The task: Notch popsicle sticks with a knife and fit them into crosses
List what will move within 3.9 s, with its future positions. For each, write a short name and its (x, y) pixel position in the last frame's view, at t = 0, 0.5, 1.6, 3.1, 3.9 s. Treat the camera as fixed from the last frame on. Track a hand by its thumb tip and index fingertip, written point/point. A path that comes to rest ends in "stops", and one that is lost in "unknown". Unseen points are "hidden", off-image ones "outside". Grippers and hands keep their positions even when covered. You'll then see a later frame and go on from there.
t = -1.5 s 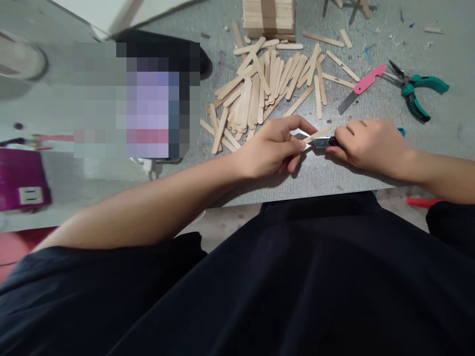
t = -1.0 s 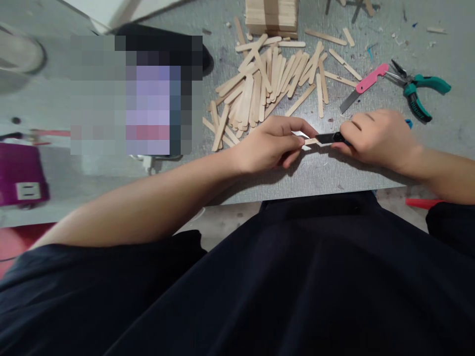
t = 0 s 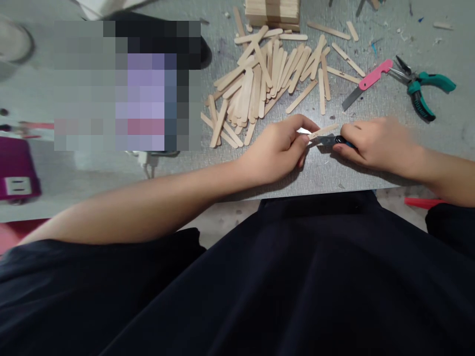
left hand: (306, 138)/(318, 136) (308, 139)/(318, 138) (314, 138)/(320, 132) (316, 139)/(326, 131) (323, 147)/(326, 134)
right hand: (333, 146)/(345, 141) (333, 145)/(345, 143) (329, 145)/(345, 135) (330, 147)/(346, 139) (326, 153)/(342, 136)

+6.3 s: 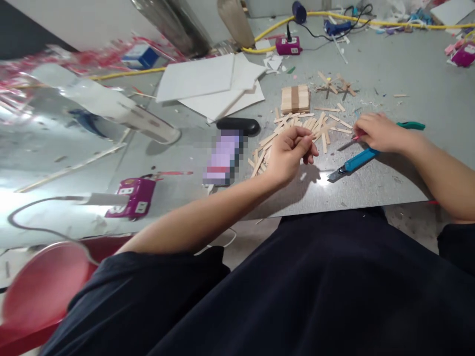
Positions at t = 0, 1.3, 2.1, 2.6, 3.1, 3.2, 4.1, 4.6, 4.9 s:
wooden popsicle stick: (314, 137) (333, 143) (342, 157) (334, 141) (322, 126) (322, 122) (341, 146) (339, 150) (340, 151)
pink-handled craft saw: (356, 139) (333, 147) (333, 151) (346, 147) (351, 146) stops
teal-handled pliers: (402, 126) (402, 126) (402, 126) (402, 126) (398, 122) (397, 113) (370, 144) (369, 146) (368, 150)
left hand: (315, 136)/(308, 138) (338, 152)/(325, 160) (348, 163)/(336, 168) (338, 150)/(326, 157) (332, 136)/(316, 148) (335, 136)/(318, 147) (363, 155)/(338, 161) (362, 158)/(341, 163) (364, 159)/(338, 164)
right hand: (356, 136)/(357, 137) (357, 150)/(350, 142) (364, 153)/(357, 143) unknown

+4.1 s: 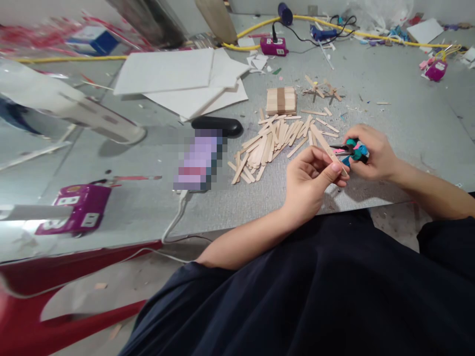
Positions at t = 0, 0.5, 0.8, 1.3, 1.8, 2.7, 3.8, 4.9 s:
wooden popsicle stick: (329, 151) (326, 156) (328, 157) (320, 150) (320, 154) (319, 178) (312, 174) (313, 146)
teal-handled pliers: hidden (352, 154) (356, 159) (355, 158) (371, 156) (345, 162) hidden (352, 152)
left hand: (350, 161)/(326, 166) (349, 164)/(328, 168) (351, 165)/(326, 169) (341, 157)/(319, 160) (316, 148)/(314, 147) (308, 185)/(295, 172) (303, 178)/(291, 171) (308, 149)/(308, 152)

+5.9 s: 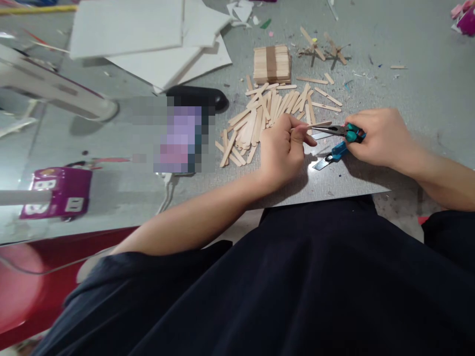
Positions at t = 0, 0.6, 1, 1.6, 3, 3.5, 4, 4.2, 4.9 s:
wooden popsicle stick: (312, 127) (315, 127) (317, 130) (319, 141) (320, 129) (324, 152) (322, 147) (322, 149) (319, 157)
teal-handled pliers: (350, 133) (353, 132) (361, 131) (361, 131) (359, 124) (356, 145) (355, 147) stops
left hand: (304, 123)/(305, 132) (310, 130)/(301, 143) (311, 136)/(283, 152) (318, 138)/(292, 156) (313, 130)/(303, 156) (327, 149)/(315, 161) (313, 143)/(313, 155) (309, 144)/(313, 156) (327, 152)/(314, 163)
right hand: (353, 143)/(354, 142) (358, 143)/(359, 138) (360, 136)/(361, 135) (355, 129)/(361, 130) (353, 133)/(345, 121) (349, 159)/(342, 153) unknown

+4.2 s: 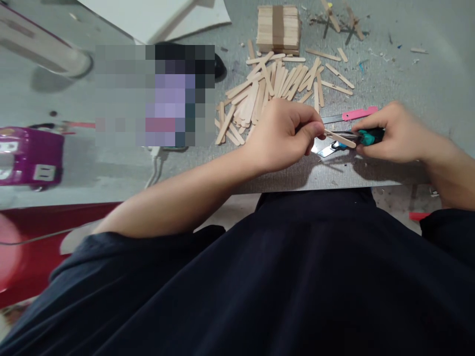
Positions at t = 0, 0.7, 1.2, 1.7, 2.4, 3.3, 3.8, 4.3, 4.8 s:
wooden popsicle stick: (330, 134) (331, 142) (322, 148) (332, 128) (337, 130) (334, 132) (322, 155) (328, 133) (333, 130)
left hand: (317, 128)/(320, 141) (342, 136)/(322, 148) (344, 149)/(314, 158) (336, 119)/(317, 141) (340, 124)/(325, 141) (336, 124)/(324, 142) (349, 149)/(317, 161) (341, 124)/(312, 143) (342, 124)/(322, 140)
right hand: (357, 150)/(362, 150) (361, 150)/(352, 148) (355, 157)/(356, 154) unknown

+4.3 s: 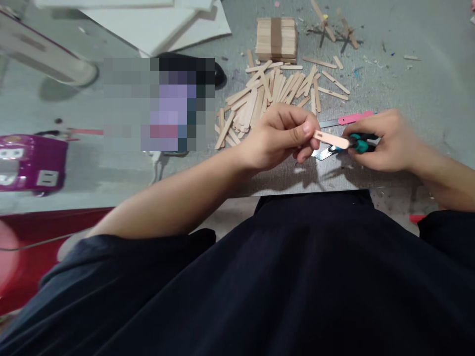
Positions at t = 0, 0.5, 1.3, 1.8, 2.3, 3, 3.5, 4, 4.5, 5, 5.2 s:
wooden popsicle stick: (323, 136) (328, 134) (328, 148) (327, 145) (321, 138) (313, 104) (311, 102) (323, 123) (331, 136) (331, 142) (331, 145)
teal-handled pliers: (359, 142) (361, 138) (362, 146) (362, 145) (362, 144) (359, 127) (361, 122) (360, 125) (362, 133) (364, 141) (363, 142)
left hand: (334, 128)/(308, 147) (336, 128)/(318, 143) (321, 141)/(314, 154) (324, 136)/(313, 150) (334, 124)/(311, 140) (309, 92)/(300, 119) (310, 95)/(302, 118) (330, 111)/(312, 132) (331, 128)/(319, 145) (333, 139)/(318, 152) (333, 139)/(318, 151)
right hand: (349, 154)/(345, 149) (350, 151)/(346, 147) (353, 162)/(350, 159) (358, 158)/(353, 155) (352, 158)/(349, 156) (355, 137)/(347, 123) (362, 125)/(353, 116) (354, 139)/(347, 133) unknown

